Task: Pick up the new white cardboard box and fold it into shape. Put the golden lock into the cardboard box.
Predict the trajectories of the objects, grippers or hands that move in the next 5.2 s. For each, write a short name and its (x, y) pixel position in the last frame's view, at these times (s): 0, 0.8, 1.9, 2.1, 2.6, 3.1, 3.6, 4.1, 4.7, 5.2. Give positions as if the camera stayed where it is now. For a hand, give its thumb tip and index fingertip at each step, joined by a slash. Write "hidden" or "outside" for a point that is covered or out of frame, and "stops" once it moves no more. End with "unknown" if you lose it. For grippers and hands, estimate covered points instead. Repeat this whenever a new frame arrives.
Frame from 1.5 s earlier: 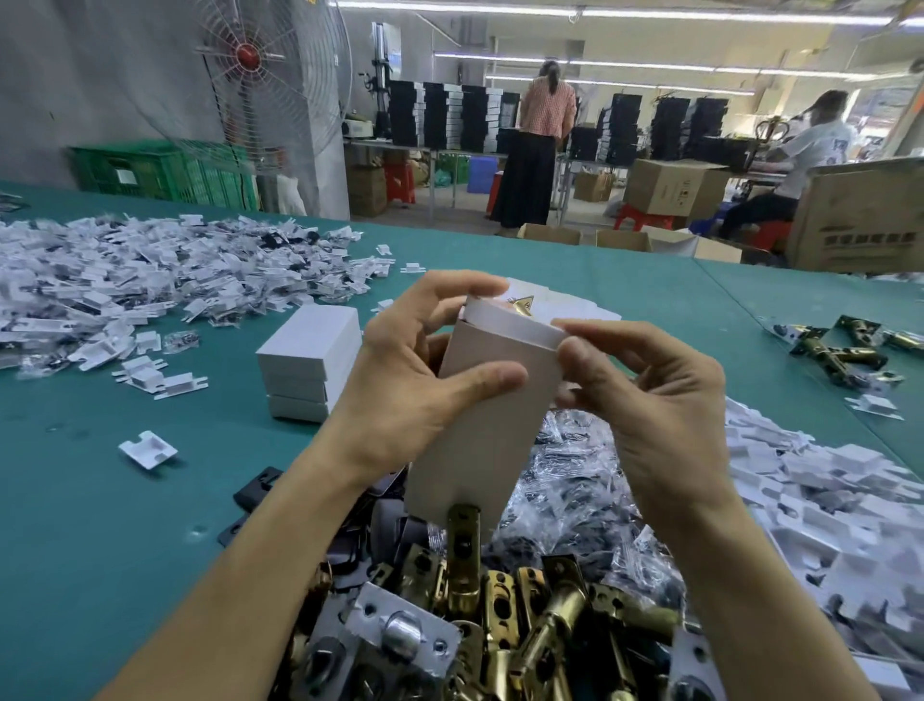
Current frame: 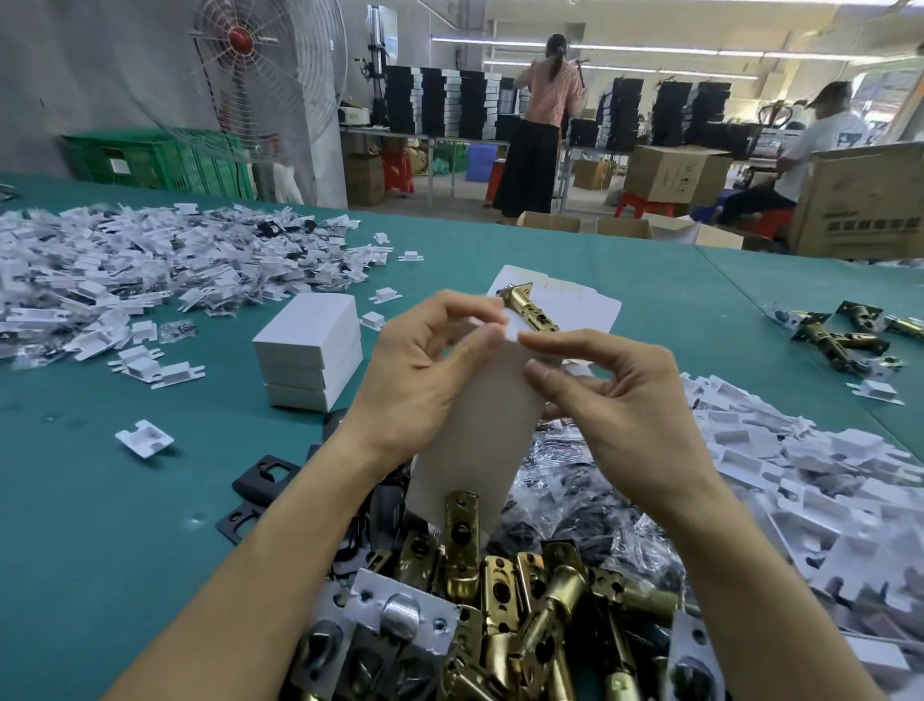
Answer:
white cardboard box: (479, 426) (404, 322) (422, 312) (392, 288) (440, 312) (518, 374) (516, 371) (469, 311) (457, 301) (482, 320)
golden lock latch: (461, 545) (461, 545) (462, 541) (473, 516) (535, 403) (614, 311) (541, 323) hidden hidden hidden
left hand: (501, 334)/(503, 316) (433, 302)/(429, 302) (446, 299)/(428, 290) (441, 317)/(412, 290) (470, 331)/(453, 315) (521, 440)/(521, 399) (533, 433)/(534, 390) (518, 374)/(494, 327) (504, 370)/(487, 336) (510, 391)/(488, 364)
right hand: (528, 365)/(522, 333) (448, 469)/(461, 447) (451, 540)/(458, 520) (473, 499)/(481, 487) (550, 374)/(551, 373) (626, 289)/(660, 225) (536, 338)/(547, 314) (584, 316)/(585, 310) (765, 478)/(772, 486) (637, 273)/(627, 236)

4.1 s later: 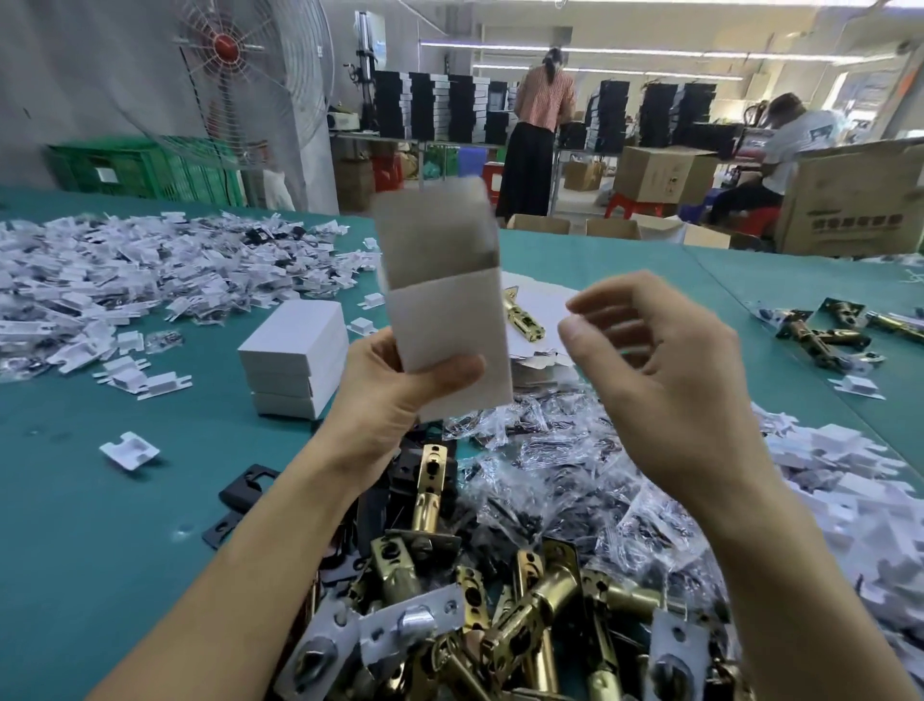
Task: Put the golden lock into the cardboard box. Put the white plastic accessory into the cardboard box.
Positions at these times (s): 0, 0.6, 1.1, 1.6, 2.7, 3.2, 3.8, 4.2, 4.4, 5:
white cardboard box: (448, 318) (437, 308) (464, 325) (464, 340) (365, 264) (370, 259) (462, 336) (480, 362) (481, 350) (465, 338)
black strike plate: hidden hidden hidden hidden hidden (412, 427) (558, 421) (572, 321) (555, 280) (450, 306)
left hand: (497, 379)/(474, 333) (484, 375)/(468, 341) (493, 395)/(471, 369) (492, 390)/(467, 374) (400, 316)/(381, 294) (408, 312)/(390, 297) (458, 382)/(455, 329) (490, 422)/(479, 391) (492, 422)/(487, 382) (491, 408)/(481, 367)
right hand: (559, 321)/(561, 314) (746, 475)/(752, 483) (608, 278)/(597, 242) (511, 294)/(487, 277) (341, 464)/(383, 445) (419, 421)/(434, 412) (579, 408)/(556, 404) (591, 325)/(592, 273) (575, 263)/(558, 234) (462, 280)/(432, 281)

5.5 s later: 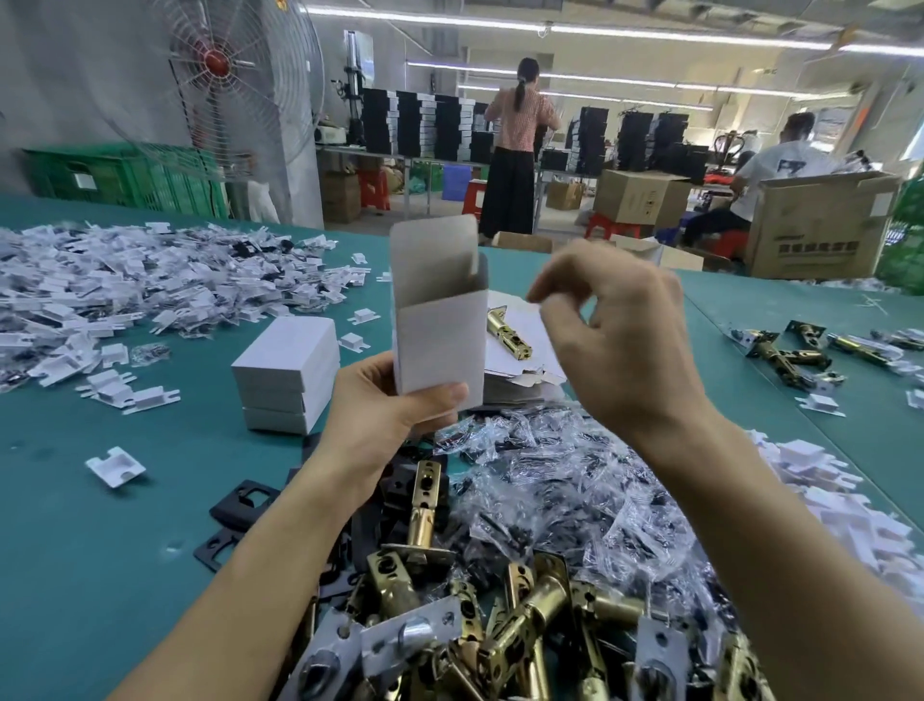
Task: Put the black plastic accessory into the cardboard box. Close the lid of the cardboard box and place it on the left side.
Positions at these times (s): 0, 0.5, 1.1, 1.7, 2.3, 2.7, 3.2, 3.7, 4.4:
white cardboard box: (440, 325) (429, 353) (459, 376) (472, 382) (535, 438) (520, 448) (525, 461) stops
small clear bag of screws: hidden (518, 486) (469, 350) (490, 346) hidden hidden hidden hidden hidden
left hand: (470, 397)/(458, 368) (472, 395)/(455, 368) (491, 431)/(477, 398) (492, 428)/(492, 394) (518, 436)/(490, 350) (515, 445)/(511, 414) (529, 439)/(478, 404) (504, 399)/(500, 388) (492, 403)/(484, 403)
right hand: (554, 287)/(527, 297) (522, 459)/(495, 463) (472, 334)/(458, 334) (517, 366)/(518, 313) (566, 427)/(546, 398) (541, 437)/(554, 342) (557, 420)/(549, 410) (541, 413)/(545, 397) (550, 425)/(545, 414)

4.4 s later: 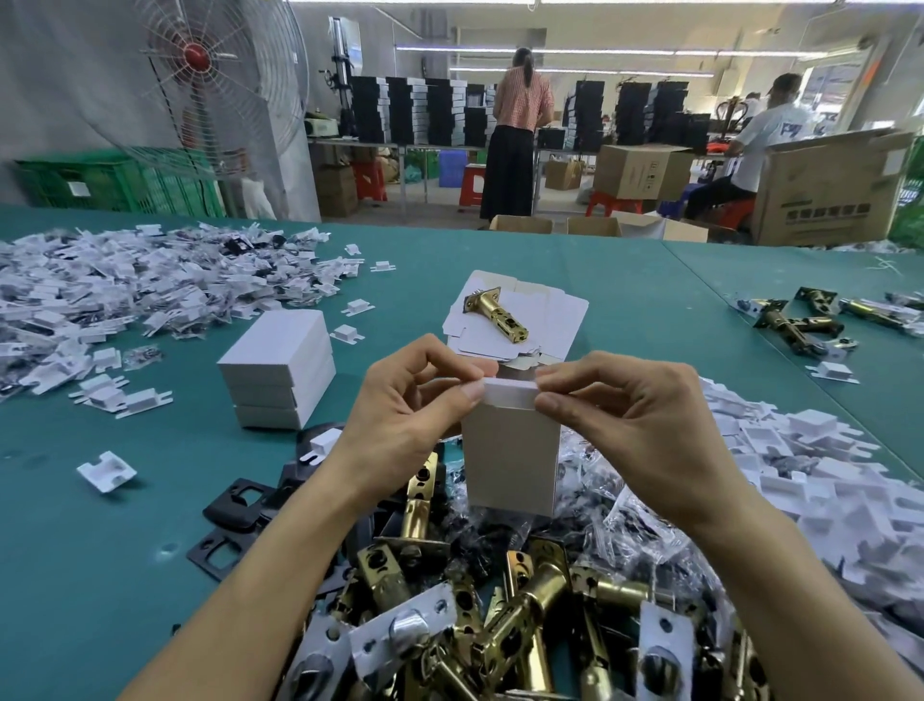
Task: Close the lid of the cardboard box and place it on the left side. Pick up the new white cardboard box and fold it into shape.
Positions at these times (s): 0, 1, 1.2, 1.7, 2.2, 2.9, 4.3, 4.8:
white cardboard box: (510, 448) (506, 380) (479, 374) (405, 316) (282, 323) (271, 323) stops
golden lock latch: (497, 315) (497, 315) (497, 315) (497, 315) (497, 315) (497, 315) (493, 304) (548, 278)
white cardboard box: (518, 318) (518, 318) (518, 318) (518, 318) (518, 318) (518, 318) (518, 318) (500, 301)
left hand: (480, 387)/(472, 387) (473, 356)/(467, 340) (432, 324)/(429, 335) (374, 312)/(360, 317) (252, 316)/(218, 335) (296, 338)/(229, 317) (506, 344)/(493, 323) (534, 364)/(496, 342)
right hand: (541, 406)/(536, 395) (554, 385)/(556, 355) (524, 398)/(529, 365) (507, 415)/(528, 346) (514, 421)/(500, 401) (509, 428)/(496, 411) (498, 314)/(518, 329) (554, 289)/(547, 319)

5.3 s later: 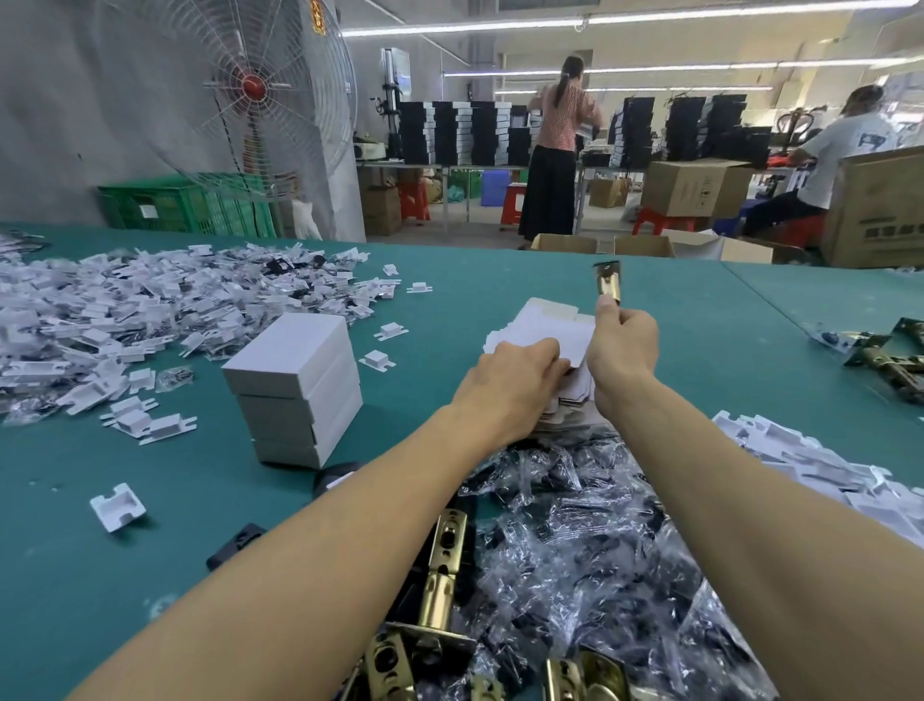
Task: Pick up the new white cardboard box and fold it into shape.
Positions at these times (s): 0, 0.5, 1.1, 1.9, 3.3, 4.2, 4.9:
golden lock latch: (609, 286) (543, 330) (540, 353) stops
white cardboard box: (546, 335) (515, 302) (573, 323) hidden hidden hidden hidden
left hand: (563, 355)/(535, 375) (474, 303)/(484, 333) (562, 372)/(554, 366) (574, 453)/(444, 249) (572, 571)/(560, 344) (541, 485)/(503, 386) (522, 495)/(485, 400)
right hand: (611, 296)/(591, 319) (543, 331)/(560, 346) (557, 296)/(540, 325) (523, 520)/(492, 507) (542, 503)/(538, 501) (551, 402)/(569, 431) (516, 444)/(490, 456)

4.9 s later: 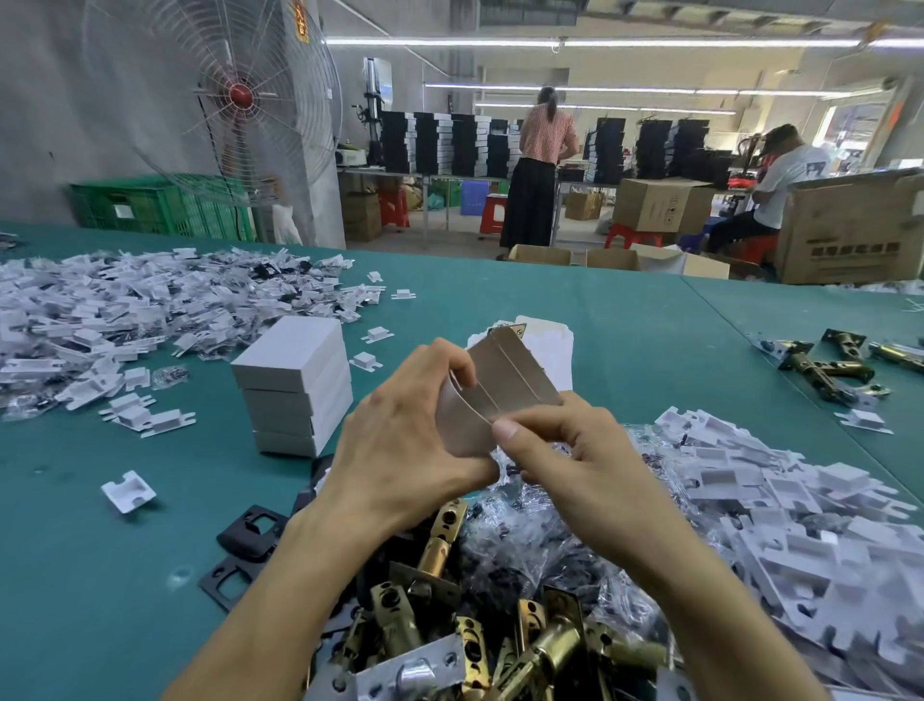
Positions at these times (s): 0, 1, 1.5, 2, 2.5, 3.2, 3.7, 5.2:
white cardboard box: (488, 409) (497, 435) (500, 442) (493, 442) (468, 449) (477, 472) (494, 473) (517, 347)
left hand: (499, 464)/(470, 387) (533, 482)/(515, 355) (538, 489)/(524, 352) (532, 486)/(519, 351) (517, 466)/(502, 355) (569, 469)/(515, 369) (525, 409)/(516, 350) (435, 324)/(464, 381)
right hand: (495, 422)/(474, 432) (505, 384)/(498, 385) (514, 398)/(523, 390) (525, 417)/(517, 404) (525, 433)/(509, 389) (537, 412)/(537, 393) (558, 389)/(557, 380) (538, 404)/(557, 317)

